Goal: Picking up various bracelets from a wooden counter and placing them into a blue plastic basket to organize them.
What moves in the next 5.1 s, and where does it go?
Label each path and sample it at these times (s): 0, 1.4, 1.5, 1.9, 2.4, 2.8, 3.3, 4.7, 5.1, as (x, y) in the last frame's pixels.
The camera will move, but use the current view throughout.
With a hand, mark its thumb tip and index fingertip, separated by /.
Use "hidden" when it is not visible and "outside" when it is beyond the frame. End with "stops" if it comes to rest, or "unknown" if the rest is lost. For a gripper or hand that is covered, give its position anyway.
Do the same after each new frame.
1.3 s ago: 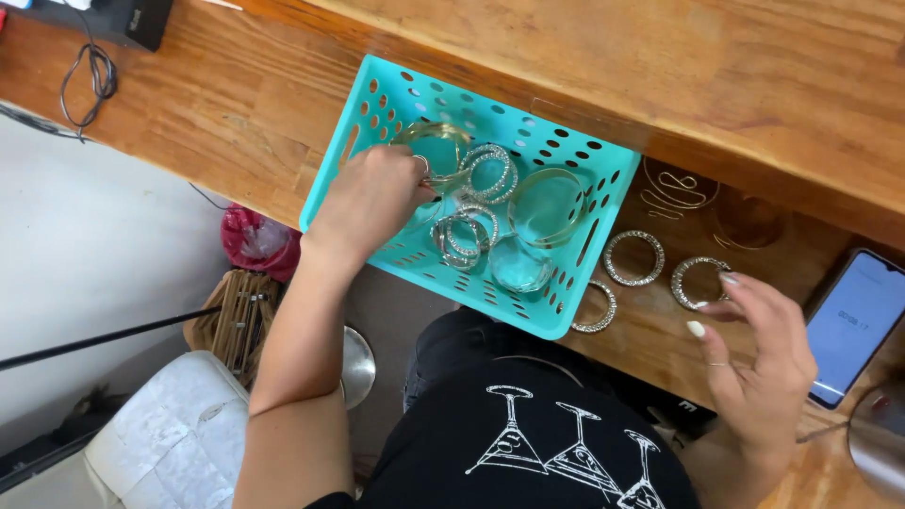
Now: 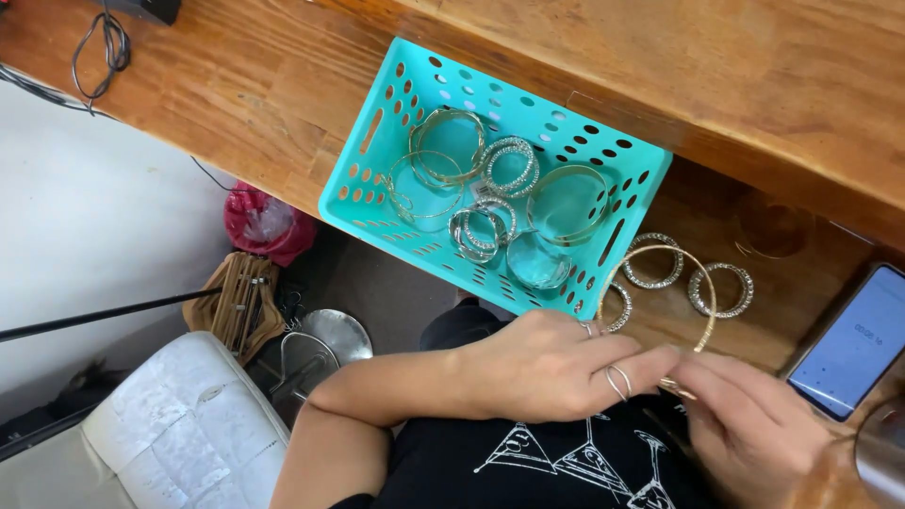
gold wire swirl armlet: (659, 308) (422, 188) stops
rhinestone bracelet: (652, 260) (692, 290) (676, 313) (559, 198) (550, 186) (558, 206) stops
rhinestone bracelet: (609, 307) (609, 307) (609, 307) (609, 307) (604, 308) (686, 348) (502, 171) (505, 185) (505, 185)
rhinestone bracelet: (721, 290) (721, 290) (721, 290) (721, 290) (721, 290) (721, 290) (712, 288) (545, 193) (541, 195)
left hand: (642, 363)/(674, 347) (626, 329)/(691, 330) (645, 347)/(697, 333) (544, 237)/(527, 226) (541, 217)/(516, 174) (596, 316)/(615, 270) (530, 230)/(523, 189) (525, 244)/(559, 222) (546, 283)/(556, 214)
right hand: (694, 366)/(676, 363) (693, 329)/(697, 320) (691, 368)/(692, 355) (698, 348)/(709, 326) (599, 337)/(602, 326) (697, 394)/(694, 382) (699, 311)/(721, 279) (707, 297)/(725, 273) (743, 265)/(754, 250)

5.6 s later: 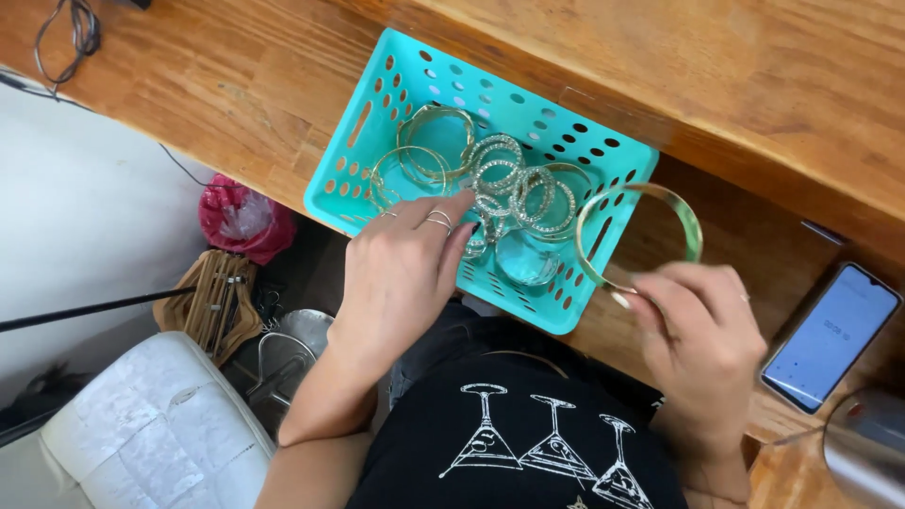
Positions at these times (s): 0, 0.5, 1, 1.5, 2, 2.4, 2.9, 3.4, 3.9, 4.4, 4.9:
gold wire swirl armlet: (409, 181) (409, 181) (415, 185) (425, 206) (483, 225) (548, 191) (545, 212) (512, 317) (764, 45) (743, 9) (743, 9)
gold wire swirl armlet: (407, 184) (407, 184) (412, 191) (422, 210) (480, 228) (538, 205) (531, 216) (501, 145) (461, 228) (574, 301) (717, 250)
gold double-band cuff: (639, 240) (556, 204) stops
left hand: (466, 226)/(469, 195) (397, 170)/(409, 156) (372, 193)/(375, 203) (416, 176)/(446, 170) (487, 182)/(514, 157) (500, 222)/(524, 190) (489, 182)/(511, 185) (468, 166)/(499, 173) (405, 198)/(422, 215) (533, 267)/(530, 280) (469, 177)/(464, 145)
right hand: (629, 288)/(637, 280) (624, 285)/(623, 281) (627, 331)/(624, 323) (612, 314)/(610, 312) (521, 230)/(515, 192) (599, 181)/(582, 190) (618, 244)/(604, 222) (540, 326)/(527, 312) (837, 19)/(825, 36) (622, 344)/(612, 272) (705, 286)/(709, 283)

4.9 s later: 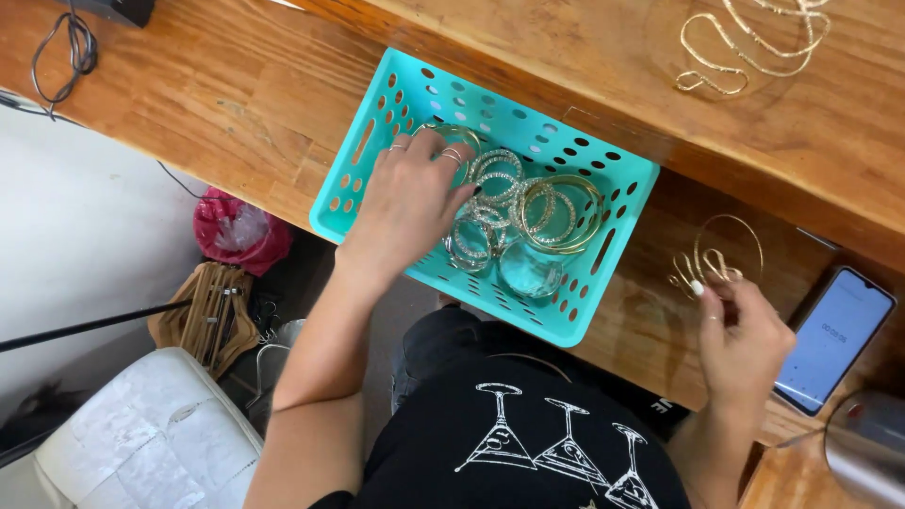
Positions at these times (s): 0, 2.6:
gold wire swirl armlet: (718, 257) (675, 245)
left hand: (476, 190)/(470, 159) (502, 237)/(529, 243)
right hand: (708, 292)/(712, 289) outside/(896, 326)

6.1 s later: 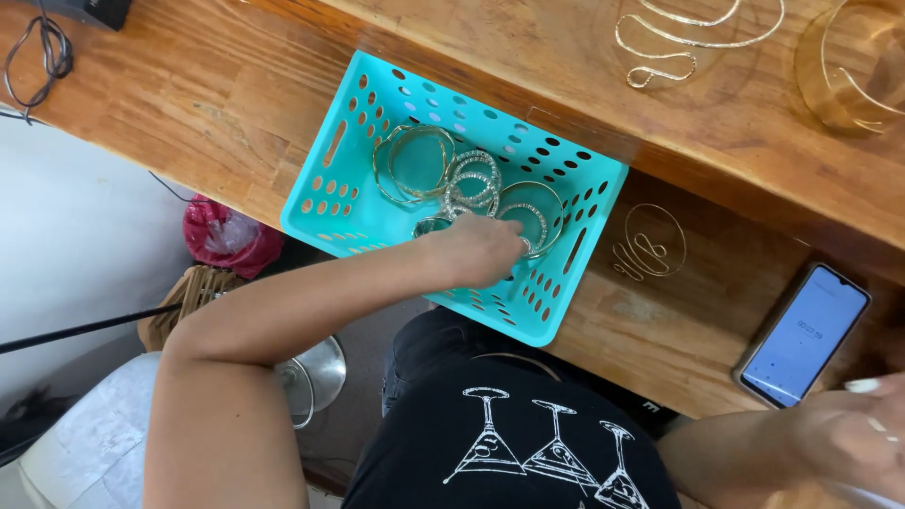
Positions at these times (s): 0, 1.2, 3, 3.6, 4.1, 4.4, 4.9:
gold double-band cuff: (527, 219) (585, 267) (504, 252) (545, 293) (540, 275) (529, 272) (539, 281)
thick gold bangle: (421, 161) (421, 161) (421, 161) (436, 153) (458, 143) (508, 97) hidden
left hand: (503, 267)/(511, 259) (577, 315)/(559, 301) (491, 266)/(490, 252) (451, 159)/(421, 166) (433, 165)/(437, 158) (444, 198)/(453, 202) outside/(513, 10)
right hand: (898, 453)/(872, 406) (849, 130)/(849, 90) (718, 301)/(713, 288) (573, 337)/(566, 332) (557, 311)/(552, 312) (542, 303)/(536, 306) (565, 322)/(553, 319)

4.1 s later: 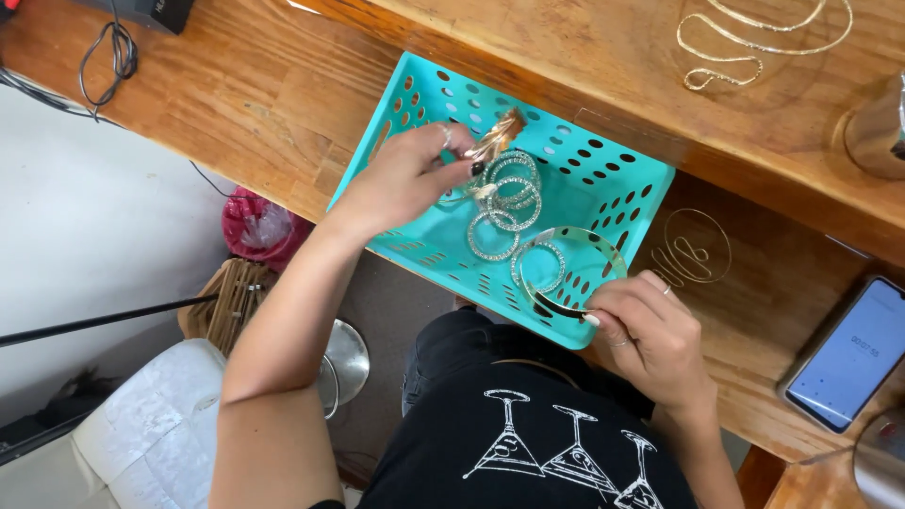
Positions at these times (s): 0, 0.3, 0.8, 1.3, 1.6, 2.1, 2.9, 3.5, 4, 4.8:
rhinestone bracelet: (512, 197) (512, 197) (512, 197) (512, 197) (512, 197) (512, 197) (519, 184) (559, 296) (553, 295) (566, 304)
rhinestone bracelet: (513, 206) (513, 206) (513, 206) (513, 206) (513, 206) (513, 206) (518, 190) (627, 277) (629, 303) (633, 293)
rhinestone bracelet: (512, 175) (512, 175) (512, 175) (512, 175) (512, 175) (512, 175) (523, 165) (588, 237) (584, 235) (778, 232)
gold double-band cuff: (573, 274) (561, 272) (573, 280) (708, 317) (722, 203) hidden hidden hidden hidden hidden
thick gold bangle: (493, 141) (557, 92) hidden hidden hidden hidden hidden hidden hidden hidden
left hand: (468, 163)/(471, 156) (485, 192)/(495, 196) outside/(558, 9) unknown
right hand: (590, 311)/(584, 313) (574, 302)/(568, 305) (598, 321)/(585, 319) (730, 374)/(726, 363) (748, 225)/(752, 216) (719, 218)/(747, 190) (752, 338)/(747, 336) (657, 259)/(657, 246) (654, 307)/(663, 295) (764, 241)/(783, 235)

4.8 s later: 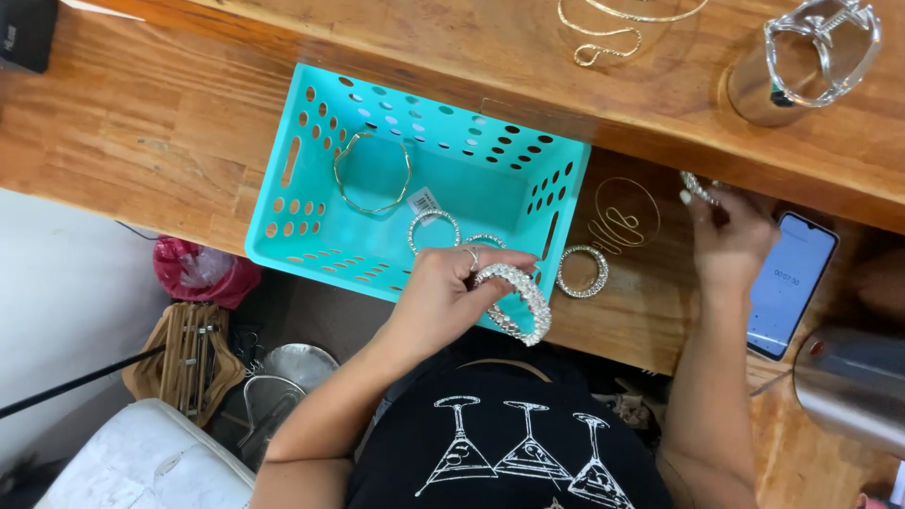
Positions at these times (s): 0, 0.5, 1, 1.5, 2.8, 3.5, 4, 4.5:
rhinestone bracelet: (482, 250) (482, 250) (482, 250) (482, 250) (529, 240) (638, 323) (655, 291) (661, 288)
rhinestone bracelet: (512, 303) (592, 330) (676, 276) (667, 249) (686, 220) stops
rhinestone bracelet: (699, 191) (695, 185) (690, 179) (686, 172) (686, 172) (686, 172) hidden hidden
rhinestone bracelet: (434, 235) (434, 235) (434, 235) (432, 236) (730, 251) (688, 234) stops
thin twisted gold bangle: (372, 171) (372, 171) (372, 171) (372, 171) (372, 171) (372, 171) (365, 173) (440, 196)
left hand: (502, 280)/(533, 262) (562, 300)/(587, 264) (437, 269)/(444, 228) (421, 264)/(446, 275) (520, 270)/(551, 241) (570, 312)/(583, 259) (371, 227)/(374, 226) (398, 250)/(416, 254)
right hand: (690, 200)/(704, 192) (602, 366)/(603, 322) (669, 298)/(672, 283) (666, 266)/(668, 256) (701, 277)/(707, 273) (671, 350)/(667, 329) (648, 314)/(646, 296) (692, 324)/(694, 319)

